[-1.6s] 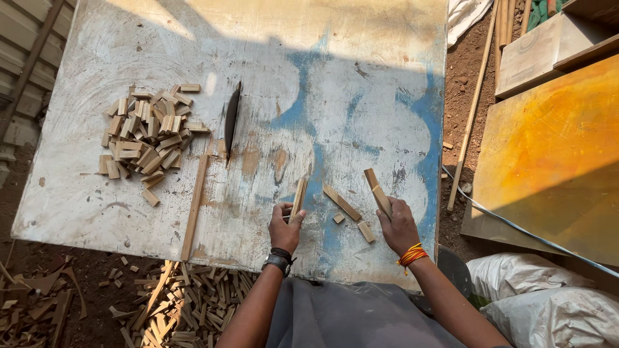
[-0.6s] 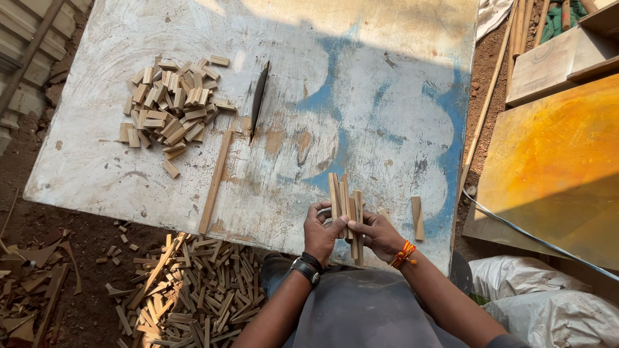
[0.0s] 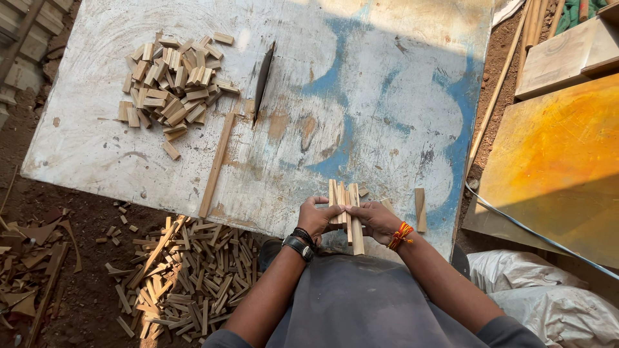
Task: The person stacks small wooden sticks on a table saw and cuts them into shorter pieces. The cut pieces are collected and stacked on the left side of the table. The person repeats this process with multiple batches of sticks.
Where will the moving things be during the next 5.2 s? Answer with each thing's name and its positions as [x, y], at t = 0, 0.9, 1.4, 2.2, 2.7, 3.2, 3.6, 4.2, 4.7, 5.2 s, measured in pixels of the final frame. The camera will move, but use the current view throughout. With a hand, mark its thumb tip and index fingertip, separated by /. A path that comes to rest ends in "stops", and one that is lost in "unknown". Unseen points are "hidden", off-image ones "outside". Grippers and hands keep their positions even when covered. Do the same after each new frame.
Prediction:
bundle of wooden sticks: [345, 211] [338, 212] [328, 208] [330, 219] [330, 217] [324, 210] [318, 208] [214, 155] [192, 154] [187, 153]
flat wooden stick: [420, 210] [420, 210] [420, 210] [347, 187] [346, 178] [314, 193] hidden hidden hidden hidden
left hand: [340, 207]/[328, 199] [339, 237]/[325, 210] [305, 225]/[314, 196] [309, 229]/[308, 187] [310, 227]/[309, 187] [313, 223]/[299, 182] [309, 221]/[301, 188] [191, 201]/[170, 183] [177, 171]/[179, 137] [171, 168]/[176, 139]
right hand: [349, 206]/[344, 214] [342, 202]/[339, 197] [384, 198]/[404, 185] [354, 189]/[346, 182] [346, 181]/[350, 159] [323, 196]/[327, 194] [331, 226]/[325, 190] [222, 171]/[219, 138] [201, 173]/[198, 142] [198, 174]/[204, 140]

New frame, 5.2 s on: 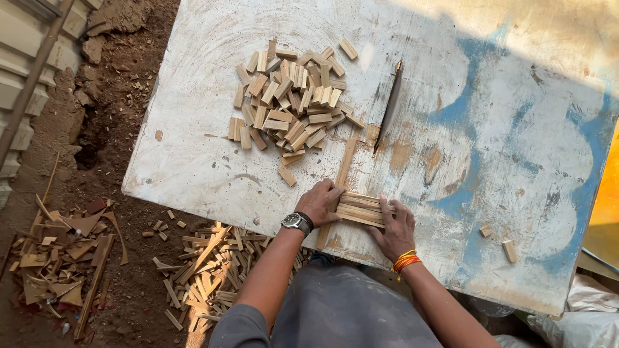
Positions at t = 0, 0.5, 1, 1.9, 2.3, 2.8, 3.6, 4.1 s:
bundle of wooden sticks: [362, 209] [346, 200] [353, 204] [365, 214] stops
left hand: [339, 220]/[343, 190] [327, 215]/[332, 179] [329, 214]/[336, 185] [379, 257]/[374, 255] [340, 233]/[329, 197] [341, 214]/[337, 195] [345, 199]/[344, 196] [358, 212]/[363, 212]
right hand: [367, 228]/[382, 197] [359, 219]/[367, 186] [366, 224]/[372, 193] [401, 224]/[408, 209] [385, 196]/[381, 187] [379, 216]/[380, 197] [390, 199]/[385, 190] [386, 209]/[385, 198]

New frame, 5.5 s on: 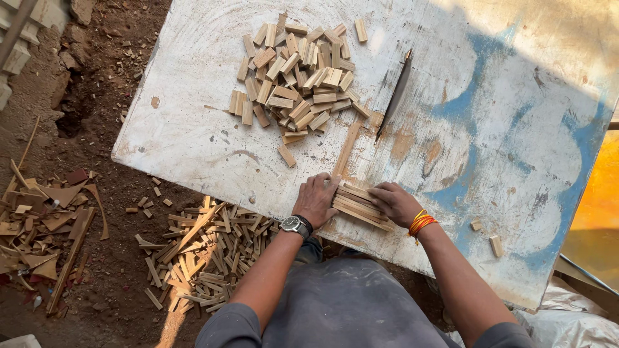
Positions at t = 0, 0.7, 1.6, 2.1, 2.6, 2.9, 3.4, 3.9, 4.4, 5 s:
bundle of wooden sticks: [360, 206] [355, 199] [355, 198] [365, 201] [366, 202] [367, 202] [364, 201] [372, 182] [391, 136] [397, 119]
left hand: [335, 213]/[339, 178] [338, 214]/[340, 174] [336, 210]/[347, 179] [334, 209]/[346, 178] [335, 210]/[345, 180] [335, 210]/[346, 180] [335, 210]/[346, 181] [345, 189]/[355, 159] [362, 147]/[372, 116] [368, 131]/[377, 100]
right hand: [373, 201]/[369, 189] [357, 218]/[360, 188] [354, 218]/[357, 186] [381, 224]/[389, 209] [381, 226]/[387, 214] [381, 225]/[401, 203] [378, 224]/[387, 200] [386, 204]/[393, 178] [404, 159]/[411, 128] [409, 142]/[418, 110]

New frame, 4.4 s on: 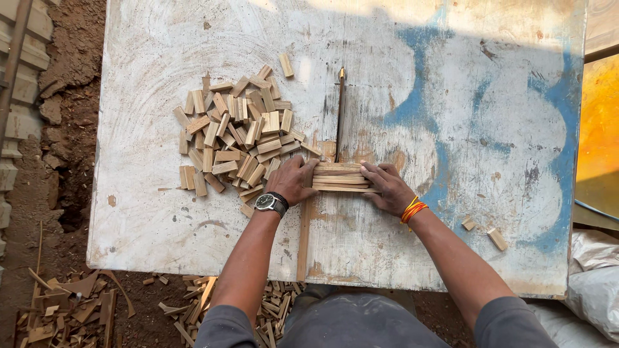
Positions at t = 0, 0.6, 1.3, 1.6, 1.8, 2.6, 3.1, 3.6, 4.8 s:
bundle of wooden sticks: [341, 177] [342, 157] [346, 141] [352, 131] [365, 152] [329, 213] [333, 200] [337, 161] [341, 138]
left hand: [317, 194]/[317, 160] [319, 175]/[319, 141] [326, 159]/[324, 125] [327, 144]/[321, 110] [299, 120]/[266, 100] [314, 227]/[316, 195] [314, 213]/[318, 183] [319, 176]/[323, 146] [328, 152]/[329, 124]
right hand: [364, 195]/[358, 164] [363, 176]/[360, 143] [361, 161]/[359, 123] [360, 151]/[357, 114] [366, 170]/[366, 136] [337, 232]/[334, 197] [347, 215]/[348, 192] [352, 177]/[350, 164] [358, 152]/[359, 144]

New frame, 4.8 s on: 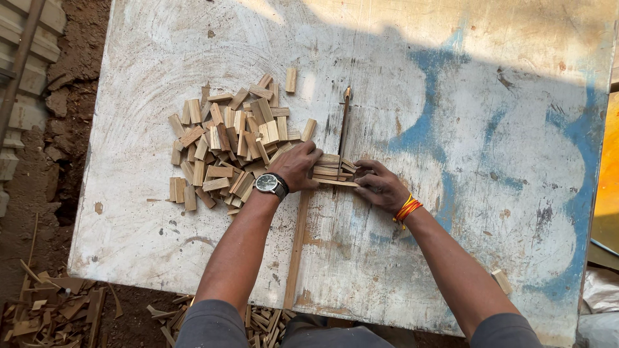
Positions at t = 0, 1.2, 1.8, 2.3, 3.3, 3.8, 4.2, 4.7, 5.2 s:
bundle of wooden sticks: [333, 170] outside outside hidden hidden hidden hidden hidden hidden
left hand: [318, 184]/[322, 153] outside outside [199, 245]/[141, 237] outside outside outside outside outside
right hand: [350, 189]/[351, 181] [294, 309]/[304, 268] outside outside/[455, 343] outside outside outside outside outside

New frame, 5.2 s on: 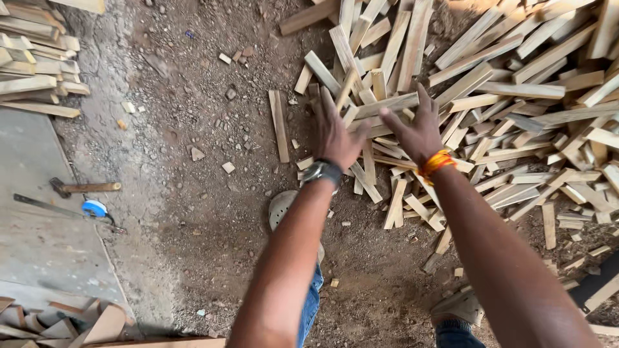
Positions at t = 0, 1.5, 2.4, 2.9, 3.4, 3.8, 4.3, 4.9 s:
bunch of long wooden sticks: [379, 108] hidden outside outside outside stops

